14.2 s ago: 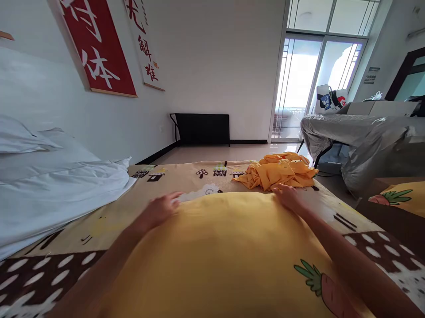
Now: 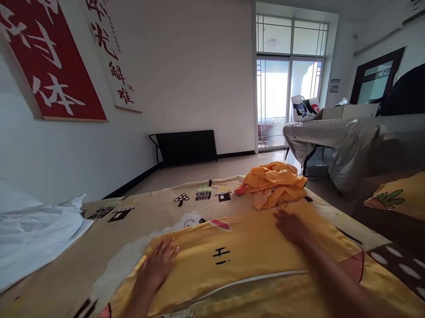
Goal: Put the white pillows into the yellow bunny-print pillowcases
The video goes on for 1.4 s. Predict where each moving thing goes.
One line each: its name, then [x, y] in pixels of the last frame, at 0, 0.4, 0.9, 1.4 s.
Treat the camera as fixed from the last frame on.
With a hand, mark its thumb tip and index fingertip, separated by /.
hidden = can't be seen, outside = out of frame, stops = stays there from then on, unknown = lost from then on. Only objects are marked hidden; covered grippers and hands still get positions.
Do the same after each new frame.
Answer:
yellow bunny-print pillowcase: [236, 268] [242, 285] [241, 278] [241, 287]
right hand: [277, 223]/[274, 214] [272, 227]/[267, 219] [265, 227]/[262, 219] [270, 238]/[267, 230]

